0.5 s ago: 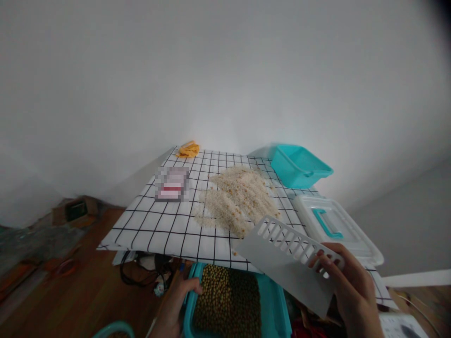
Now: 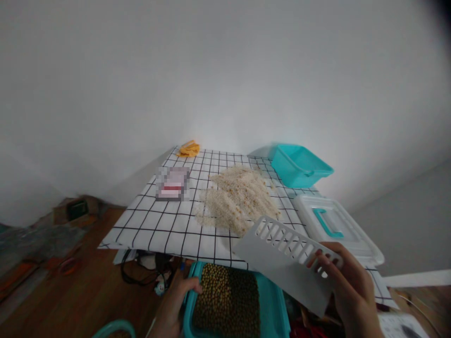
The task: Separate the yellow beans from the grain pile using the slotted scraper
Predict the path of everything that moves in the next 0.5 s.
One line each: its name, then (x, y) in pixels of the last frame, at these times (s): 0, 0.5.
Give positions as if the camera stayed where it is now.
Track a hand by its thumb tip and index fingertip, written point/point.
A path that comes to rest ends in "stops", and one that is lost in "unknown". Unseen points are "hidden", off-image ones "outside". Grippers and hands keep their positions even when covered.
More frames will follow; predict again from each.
left hand: (194, 294)/(198, 289) (195, 283)/(197, 283)

